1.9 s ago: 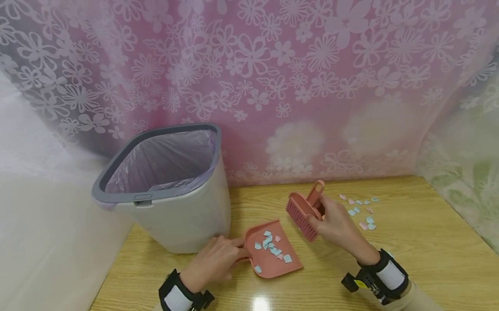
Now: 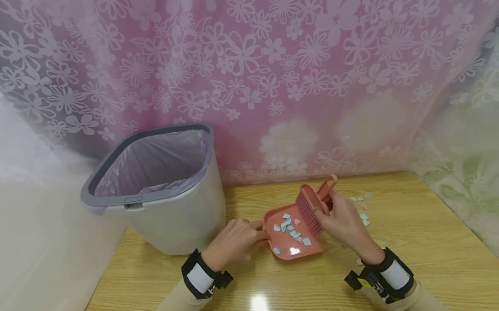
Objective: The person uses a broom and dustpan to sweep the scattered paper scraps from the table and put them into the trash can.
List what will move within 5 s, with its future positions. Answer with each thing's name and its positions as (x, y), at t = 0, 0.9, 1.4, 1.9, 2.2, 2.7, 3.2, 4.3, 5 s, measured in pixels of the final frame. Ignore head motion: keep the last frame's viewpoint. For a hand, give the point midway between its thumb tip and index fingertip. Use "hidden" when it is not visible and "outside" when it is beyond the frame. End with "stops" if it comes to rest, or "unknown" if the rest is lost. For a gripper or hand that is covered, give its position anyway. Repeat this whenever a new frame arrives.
pink dustpan: (291, 233) (284, 241) (285, 244) (285, 244) (284, 244) (285, 244) (284, 245) (281, 245) (284, 249)
pink hand broom: (315, 205) (324, 208) (319, 214) (305, 228) (305, 229) (326, 225) (337, 225) stops
pile of paper scraps: (291, 230) (286, 239) (285, 241) (285, 241) (284, 242) (284, 242) (283, 242) (280, 242) (283, 245)
left hand: (269, 240) (259, 249) (258, 252) (259, 251) (259, 252) (258, 251) (261, 251) (259, 251) (255, 254)
right hand: (320, 203) (329, 207) (322, 218) (310, 228) (310, 227) (331, 224) (343, 223) stops

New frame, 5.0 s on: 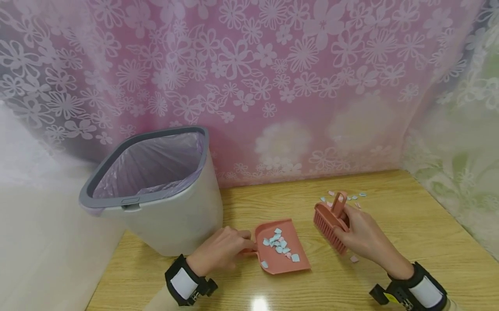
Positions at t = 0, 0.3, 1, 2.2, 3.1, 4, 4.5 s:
pink dustpan: (279, 247) (279, 246) (287, 244) (249, 149) (193, 139) (139, 138) (141, 135)
pile of paper scraps: (278, 244) (279, 243) (287, 241) (252, 145) (197, 135) (142, 135) (145, 133)
left hand: (251, 253) (252, 253) (249, 245) (199, 164) (157, 155) (101, 154) (106, 152)

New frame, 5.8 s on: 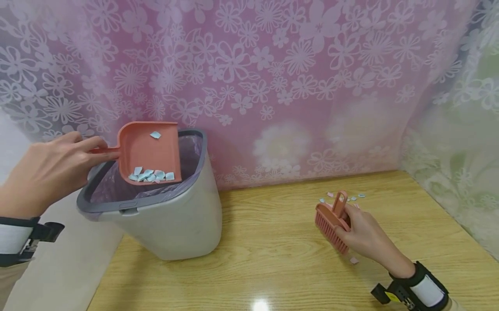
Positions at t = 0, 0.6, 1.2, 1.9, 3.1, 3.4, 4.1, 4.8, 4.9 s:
pink dustpan: (148, 153) (151, 163) (155, 163) (143, 145) (167, 141) (195, 142) (257, 152) (268, 184) (269, 191)
left hand: (105, 156) (114, 154) (117, 153) (101, 139) (131, 160) (157, 162) (218, 173) (228, 203) (231, 207)

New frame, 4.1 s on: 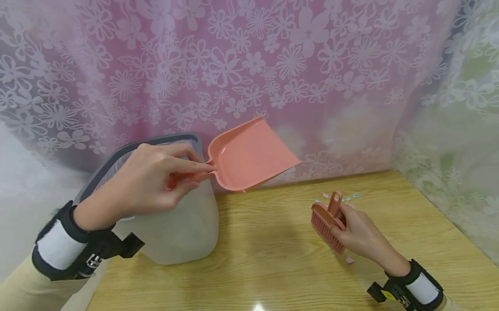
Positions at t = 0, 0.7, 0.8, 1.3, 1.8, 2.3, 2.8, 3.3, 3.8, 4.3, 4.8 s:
pink dustpan: (249, 155) (261, 185) (261, 192) (278, 213) (280, 227) (278, 240) (280, 245) stops
pink hand broom: (328, 222) (329, 221) (329, 221) (330, 220) (330, 221) (328, 221) (328, 222) (351, 212) (379, 212) (373, 218) (343, 215)
left hand: (211, 177) (222, 205) (225, 209) (242, 227) (250, 238) (253, 247) (256, 248) (258, 249) (257, 249) stops
right hand: (333, 218) (335, 218) (335, 219) (335, 219) (335, 218) (334, 218) (333, 219) (359, 212) (386, 215) (378, 227) (343, 219)

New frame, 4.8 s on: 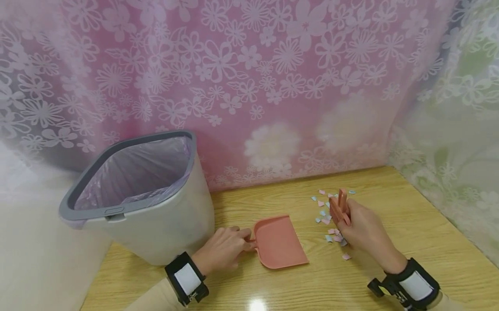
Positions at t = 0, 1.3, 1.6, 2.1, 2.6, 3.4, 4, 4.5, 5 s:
pink hand broom: (340, 212) (358, 186) (348, 194) (337, 203) (333, 202) (318, 223) (332, 204) (331, 211) (320, 213)
pile of paper scraps: (330, 225) (320, 222) (319, 222) (318, 224) (315, 227) (314, 234) stops
right hand: (340, 216) (370, 191) (360, 197) (347, 206) (339, 207) (330, 222) (338, 211) (339, 218) (327, 222)

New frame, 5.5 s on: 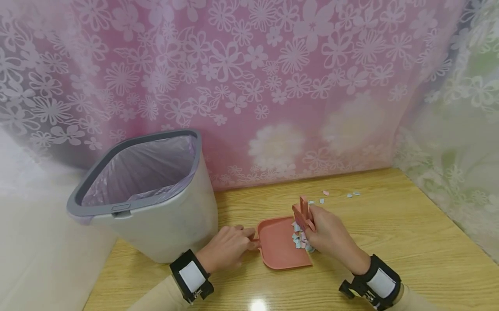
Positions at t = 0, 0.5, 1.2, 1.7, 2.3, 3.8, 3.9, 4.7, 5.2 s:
pink hand broom: (303, 218) (288, 223) (318, 213) (305, 219) (291, 224) (331, 215) stops
pile of paper scraps: (301, 239) (288, 245) (290, 244) (289, 244) (283, 247) (284, 247) (284, 247) (284, 249) (281, 246)
right hand: (309, 226) (293, 227) (321, 216) (309, 224) (298, 225) (336, 213) stops

